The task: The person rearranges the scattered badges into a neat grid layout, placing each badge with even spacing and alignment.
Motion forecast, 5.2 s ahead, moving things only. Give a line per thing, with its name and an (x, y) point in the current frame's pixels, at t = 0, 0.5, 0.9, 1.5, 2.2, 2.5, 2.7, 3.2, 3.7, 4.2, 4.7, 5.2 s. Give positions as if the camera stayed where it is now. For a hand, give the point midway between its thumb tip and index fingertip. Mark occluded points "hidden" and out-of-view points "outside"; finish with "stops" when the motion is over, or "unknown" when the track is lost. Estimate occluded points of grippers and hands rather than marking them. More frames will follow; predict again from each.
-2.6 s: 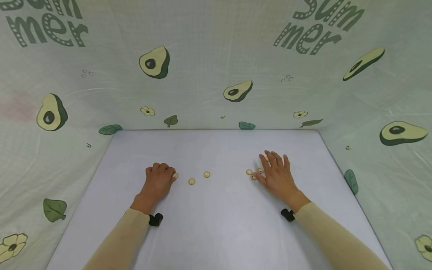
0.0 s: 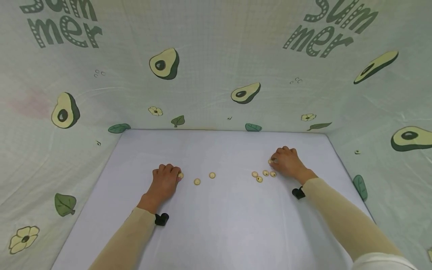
small round yellow badge: (271, 161) (251, 150) (241, 152) stops
right hand: (274, 163) (254, 151) (244, 153) (243, 153) (244, 153) (244, 154) (244, 154) (243, 152) (244, 151) (252, 154) (292, 156) (300, 165)

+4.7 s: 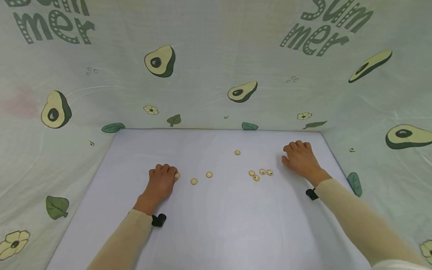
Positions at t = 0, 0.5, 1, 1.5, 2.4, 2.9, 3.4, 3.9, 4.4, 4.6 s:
small round yellow badge: (289, 165) (289, 165) (286, 164) (286, 165) (285, 162) (273, 160) (257, 157) (243, 152) (232, 152) (227, 152)
right hand: (288, 155) (296, 164) (292, 165) (291, 166) (291, 163) (278, 161) (261, 157) (247, 153) (236, 153) (231, 152)

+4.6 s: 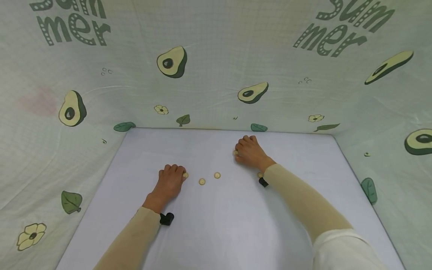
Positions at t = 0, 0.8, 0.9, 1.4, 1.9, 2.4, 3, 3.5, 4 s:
right hand: (240, 154) (234, 154) (234, 154) (234, 153) (256, 148) (270, 165) (261, 176) stops

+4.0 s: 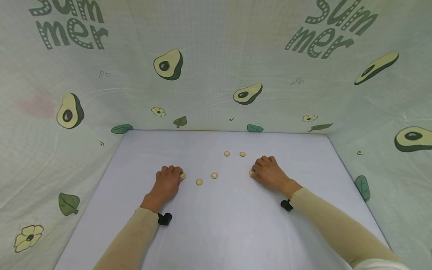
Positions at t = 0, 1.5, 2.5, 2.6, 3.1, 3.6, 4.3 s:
small round yellow badge: (252, 173) (250, 173) (248, 169) (248, 168) (245, 163) (239, 154) (221, 152)
right hand: (255, 175) (253, 176) (254, 170) (253, 169) (250, 163) (244, 153) (226, 152)

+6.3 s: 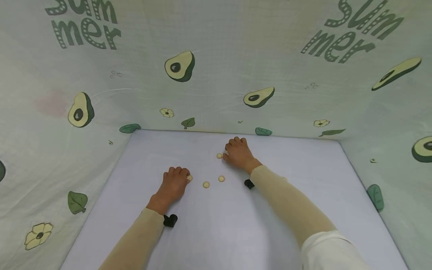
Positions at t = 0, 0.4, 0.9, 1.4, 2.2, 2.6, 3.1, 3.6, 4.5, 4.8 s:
round yellow badge with dark mark: (270, 185) (270, 185) (270, 185) (270, 185) (268, 183) (268, 184) (267, 179) (254, 169) stops
right hand: (227, 152) (246, 150) (274, 163) (275, 183) (271, 186) (271, 186) (270, 181) (258, 170) stops

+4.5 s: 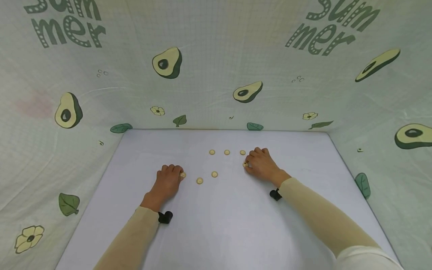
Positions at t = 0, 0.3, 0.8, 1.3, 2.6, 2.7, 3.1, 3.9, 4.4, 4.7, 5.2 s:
right hand: (249, 166) (249, 166) (249, 166) (248, 166) (248, 165) (249, 165) (247, 163) (223, 167) (217, 175) stops

